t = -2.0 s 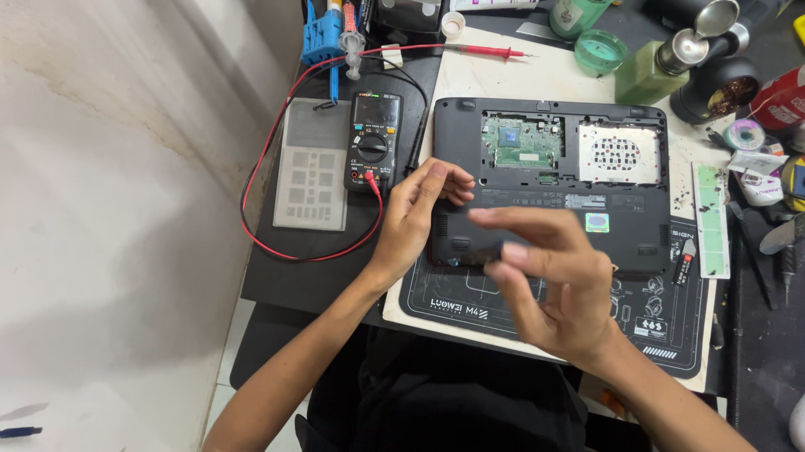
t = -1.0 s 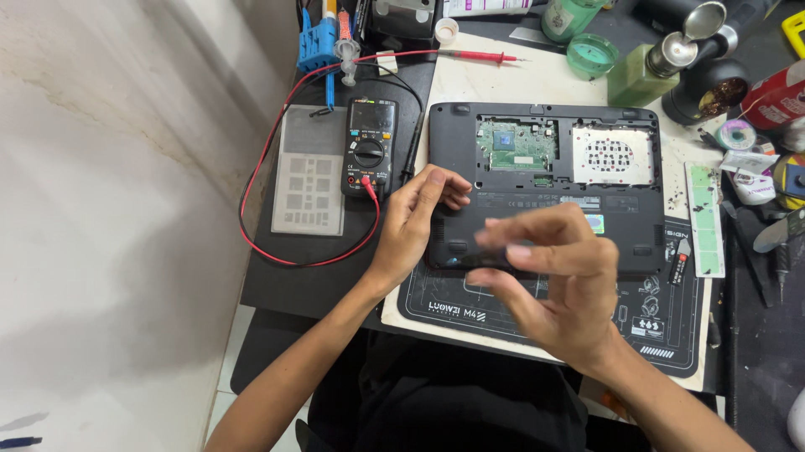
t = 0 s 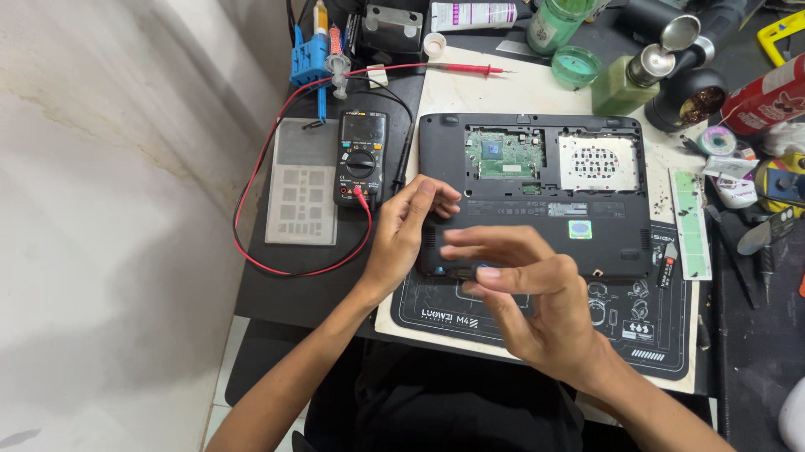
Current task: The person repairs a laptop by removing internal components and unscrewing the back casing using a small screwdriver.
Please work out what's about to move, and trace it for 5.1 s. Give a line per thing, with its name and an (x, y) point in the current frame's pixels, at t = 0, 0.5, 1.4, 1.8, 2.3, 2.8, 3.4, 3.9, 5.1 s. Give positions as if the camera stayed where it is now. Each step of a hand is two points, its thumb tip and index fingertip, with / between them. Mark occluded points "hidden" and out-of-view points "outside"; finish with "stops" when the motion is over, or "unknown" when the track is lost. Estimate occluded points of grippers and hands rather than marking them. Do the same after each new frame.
small black and blue screwdriver: (468, 272) (458, 276) (477, 282) (536, 312) (737, 299) (771, 310) outside hidden outside
left hand: (427, 184)/(454, 200) (429, 184)/(455, 202) (428, 190)/(455, 205) (436, 186)/(460, 201) (436, 184)/(455, 195) (549, 207)/(558, 213) outside outside outside
right hand: (476, 296)/(499, 271) (468, 288)/(482, 273) (466, 300)/(503, 270) (544, 334)/(571, 324) (750, 320)/(756, 298) (779, 333)/(787, 318) outside outside outside

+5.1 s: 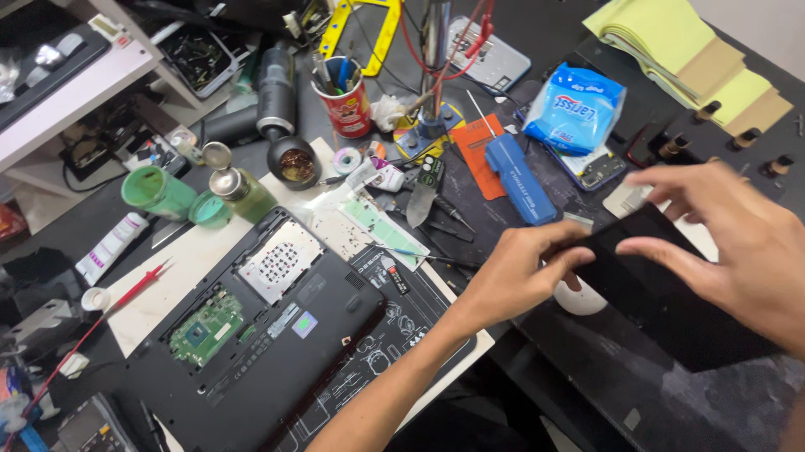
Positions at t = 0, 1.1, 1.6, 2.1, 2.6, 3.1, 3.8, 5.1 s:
black laptop cover panel: (673, 291) (457, 251) (270, 301) (200, 316) (215, 312) stops
left hand: (586, 257)/(587, 239) (393, 242)/(393, 229) (176, 359)/(170, 343) (133, 378)/(127, 363) (168, 369)/(115, 350) (203, 366)/(126, 353) (200, 366)/(136, 360) (186, 367)/(157, 371)
right hand: (628, 257)/(642, 184) (495, 296)/(487, 206) (374, 319)/(364, 230) (267, 264)/(218, 206) (270, 272)/(237, 226) (285, 297)/(249, 229) (292, 289)/(263, 229) (283, 295)/(278, 235)

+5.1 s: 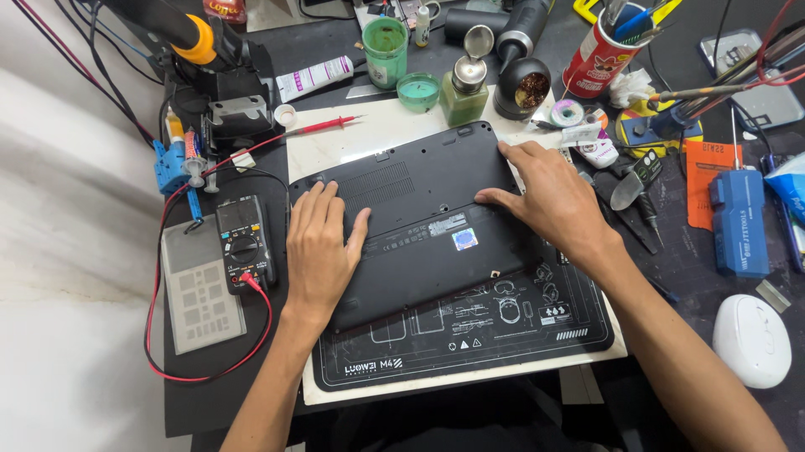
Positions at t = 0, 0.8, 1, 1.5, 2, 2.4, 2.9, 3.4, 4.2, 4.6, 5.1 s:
left hand: (364, 215)/(340, 204) (361, 209)/(342, 189) (360, 209)/(342, 190) (364, 210)/(342, 178) (362, 211)/(343, 179) (364, 213)/(345, 180) (364, 214)/(347, 179) (384, 212)/(361, 176) (406, 198)/(392, 162) (401, 195)/(392, 163) (412, 210)/(396, 176)
right hand: (479, 201)/(503, 143) (474, 189)/(501, 152) (471, 179)/(505, 159) (463, 173)/(483, 128) (457, 178)/(471, 141) (437, 187)/(448, 144) (437, 192)/(472, 133) (433, 202)/(470, 139) (428, 201)/(431, 158) stops

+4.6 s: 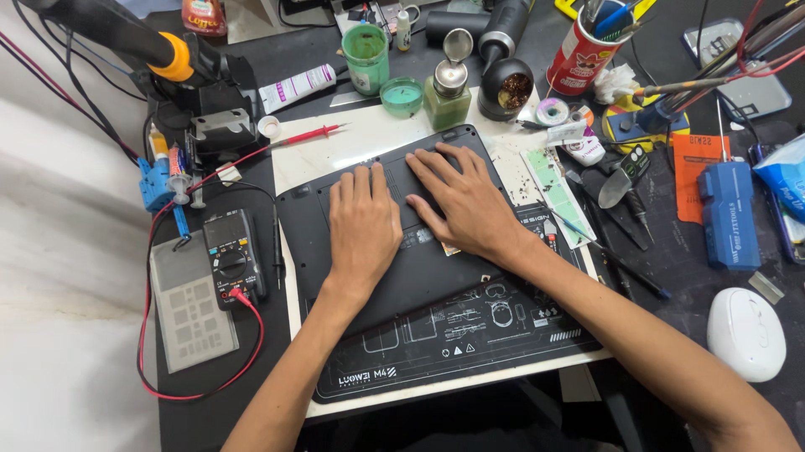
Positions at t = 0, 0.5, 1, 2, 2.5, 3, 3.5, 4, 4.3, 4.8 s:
small black and blue screwdriver: (613, 257) (613, 257) (613, 257) (613, 257) (613, 257) (613, 257) (613, 257) (646, 249) (650, 244) (671, 232)
black laptop: (405, 229) (405, 229) (405, 229) (403, 233) (407, 275) (405, 283) stops
black laptop cover panel: (400, 186) (401, 187) (417, 239) stops
left hand: (388, 199)/(377, 167) (399, 213)/(381, 180) (349, 287)/(336, 251) (325, 267)/(327, 238) (332, 283)/(333, 261) (345, 293)/(346, 266) (519, 253)/(524, 233) (567, 161)/(574, 152) (550, 166)/(570, 162) (555, 165)/(565, 158)
right hand: (412, 204)/(414, 160) (414, 202)/(415, 160) (447, 217)/(471, 156) (491, 206)/(507, 176) (502, 278)/(521, 248) (504, 304)/(514, 253) (657, 218)/(659, 205) (646, 262)/(666, 251) (648, 257)/(667, 248) (676, 250)/(683, 228)

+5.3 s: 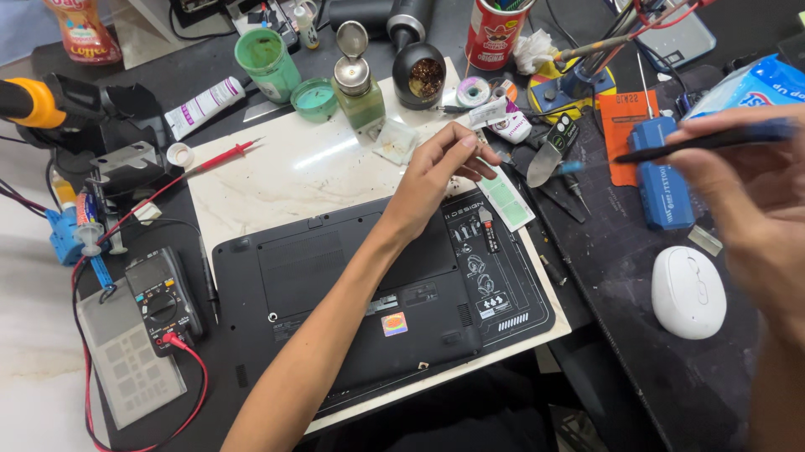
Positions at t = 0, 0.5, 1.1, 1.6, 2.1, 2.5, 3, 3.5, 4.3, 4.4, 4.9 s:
small black and blue screwdriver: (642, 154) (634, 154) (626, 158) (624, 152) (617, 164) (533, 234) (491, 247) (492, 260) stops
tiny black screw: hidden (492, 155) (488, 160) (488, 159) (488, 167) (450, 260) (442, 269) stops
left hand: (468, 138)/(478, 153) (477, 145)/(486, 160) (479, 149)/(490, 167) (478, 149)/(489, 166) (479, 148)/(496, 160) (434, 115)/(480, 133) stops
right hand: (680, 147)/(684, 128) (681, 157)/(697, 145) (667, 163)/(684, 149) (665, 153)/(686, 146) (650, 165)/(684, 158) (545, 243)/(604, 205) (497, 262)/(530, 228) (497, 272)/(537, 247) (486, 269)/(530, 237) (489, 272)/(525, 243) (483, 271)/(521, 240)

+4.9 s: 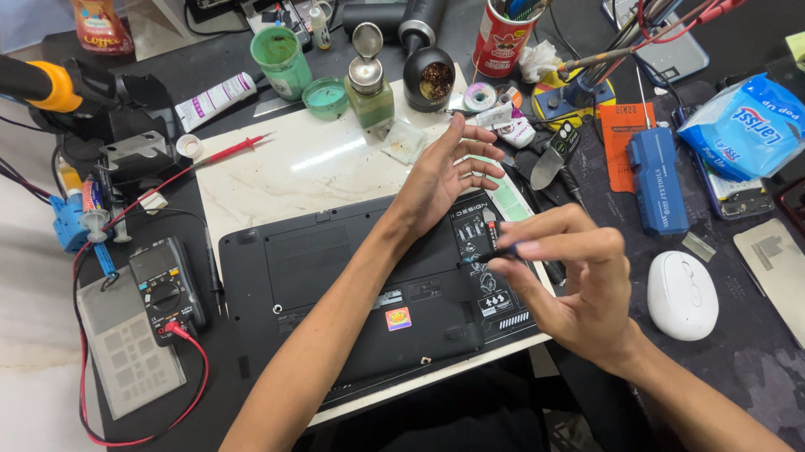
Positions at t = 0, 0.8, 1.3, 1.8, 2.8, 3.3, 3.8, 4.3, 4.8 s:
small black and blue screwdriver: (496, 255) (492, 258) (485, 259) (489, 259) (575, 168) (560, 167) (562, 164) (586, 153) (573, 159)
left hand: (450, 117)/(490, 140) (458, 122)/(492, 144) (463, 125)/(493, 147) (488, 148)/(495, 155) (475, 161)/(473, 155) (464, 176)/(477, 165) (473, 174)/(482, 163) (492, 168)/(486, 158) (492, 171)/(490, 165)
right hand: (495, 265)/(534, 235) (492, 272)/(530, 240) (492, 268)/(523, 239) (488, 270)/(530, 239) (594, 170)/(606, 139) (571, 171)/(579, 142) (569, 173)/(577, 143) (626, 145)/(659, 120) (613, 149)/(642, 123)

